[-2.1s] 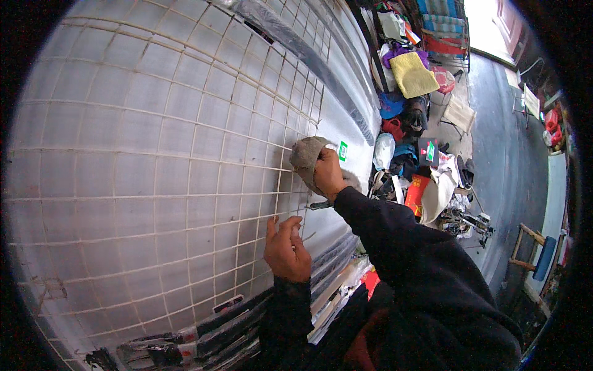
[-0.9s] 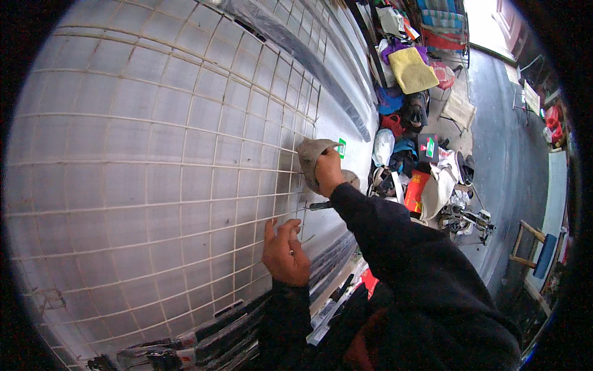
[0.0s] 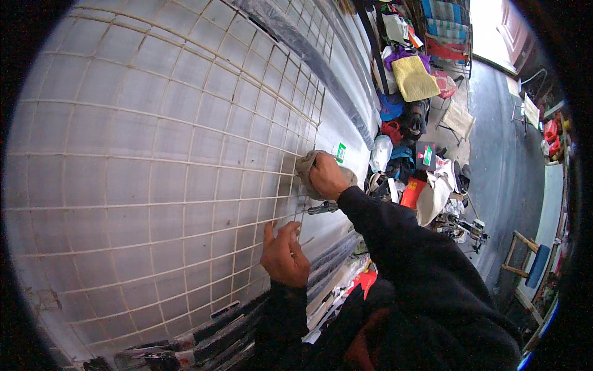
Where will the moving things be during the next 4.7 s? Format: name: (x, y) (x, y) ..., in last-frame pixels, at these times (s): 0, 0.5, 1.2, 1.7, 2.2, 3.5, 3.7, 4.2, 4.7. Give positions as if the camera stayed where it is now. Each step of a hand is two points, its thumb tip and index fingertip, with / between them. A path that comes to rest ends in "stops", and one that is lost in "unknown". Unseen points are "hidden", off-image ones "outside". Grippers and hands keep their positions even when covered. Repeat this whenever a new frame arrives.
gray-brown cleaning rag: (309, 174) (308, 174) (301, 169) (307, 175) (305, 173) (315, 148) (325, 152) (299, 142) (314, 147)
right hand: (299, 164)/(307, 170) (302, 168)/(299, 165) (297, 155)/(308, 157) (303, 158)/(299, 163) (302, 166)/(301, 165) (308, 137)/(304, 136) (320, 136)/(313, 133) (292, 131)/(297, 129) (299, 114)/(299, 126)

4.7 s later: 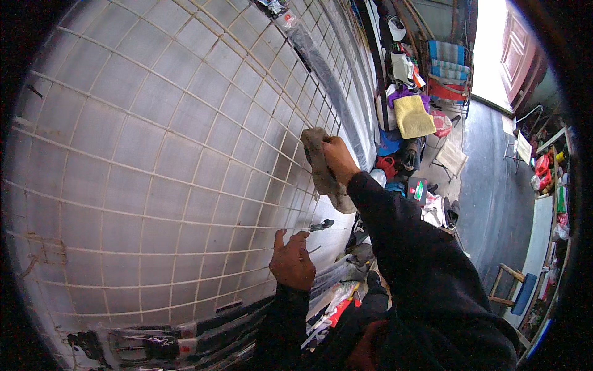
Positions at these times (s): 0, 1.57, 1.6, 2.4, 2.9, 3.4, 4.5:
gray-brown cleaning rag: (322, 170) (311, 150) (311, 151) (315, 148) (325, 163) (328, 171) (322, 158)
right hand: (312, 138)/(310, 149) (305, 129)/(302, 130) (305, 129)/(301, 130) (316, 125)/(306, 129) (330, 140)/(318, 137) (326, 147)/(322, 145) (316, 131)/(308, 135)

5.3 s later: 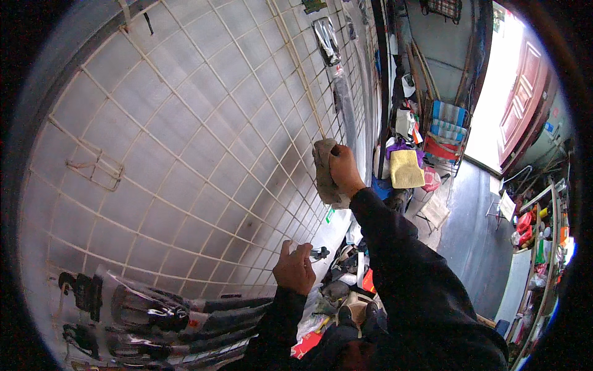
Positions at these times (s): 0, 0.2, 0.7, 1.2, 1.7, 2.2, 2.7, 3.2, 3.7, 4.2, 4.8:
gray-brown cleaning rag: (325, 173) (327, 177) (325, 178) (322, 181) (321, 180) (326, 161) (325, 167) (327, 168) (334, 188) (325, 176) (321, 172)
right hand: (325, 150)/(319, 152) (326, 153)/(318, 153) (325, 151)/(325, 158) (322, 167)/(320, 161) (322, 160)/(313, 155) (327, 130)/(324, 137) (322, 139)/(323, 141) (324, 133)/(321, 137) (337, 165)/(328, 162) (327, 153)/(319, 147) (319, 144)/(313, 145)

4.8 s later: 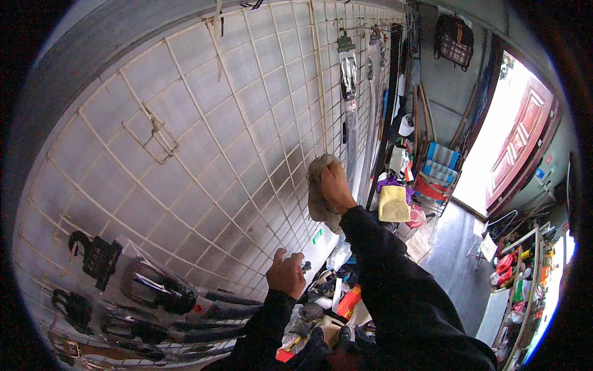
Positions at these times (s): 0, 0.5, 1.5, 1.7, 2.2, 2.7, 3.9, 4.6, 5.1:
gray-brown cleaning rag: (319, 192) (326, 187) (327, 168) (328, 179) (334, 170) (328, 186) (333, 119) (323, 113) (338, 119)
right hand: (321, 167)/(316, 167) (322, 168)/(316, 159) (325, 145)/(325, 141) (327, 141)/(316, 139) (339, 137)/(333, 131) (333, 161)/(329, 152) (319, 100)/(324, 97) (316, 68)/(321, 68) (335, 92)/(330, 90)

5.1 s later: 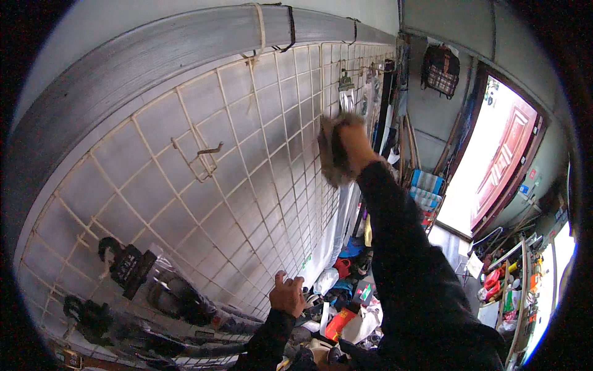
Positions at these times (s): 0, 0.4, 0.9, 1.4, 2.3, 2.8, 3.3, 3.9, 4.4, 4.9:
gray-brown cleaning rag: (335, 151) (328, 159) (328, 164) (328, 165) (328, 157) (328, 156) (331, 129) (325, 126) (320, 136) (317, 143)
right hand: (333, 127)/(328, 124) (329, 127)/(330, 118) (321, 126)/(324, 120) (326, 130)/(321, 123) (323, 114)/(319, 110) (320, 114)/(321, 115) (335, 111)/(330, 104) (332, 87)/(326, 74) (337, 70)/(324, 69) (323, 113)/(323, 108)

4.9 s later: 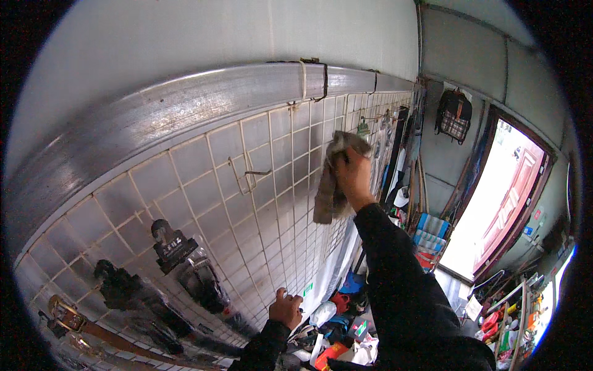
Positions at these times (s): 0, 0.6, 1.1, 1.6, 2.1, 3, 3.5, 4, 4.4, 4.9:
gray-brown cleaning rag: (332, 178) (322, 140) (342, 146) (348, 170) (351, 146) (317, 152) (324, 165) (330, 164) (330, 163) (340, 167)
right hand: (340, 152)/(340, 148) (325, 122)/(327, 118) (353, 112)/(355, 104) (357, 130)/(358, 126) (347, 104)/(344, 102) (325, 128)/(325, 116) (322, 136)/(318, 126) (337, 122)/(337, 117) (341, 127)/(342, 118) (343, 120)/(343, 116)

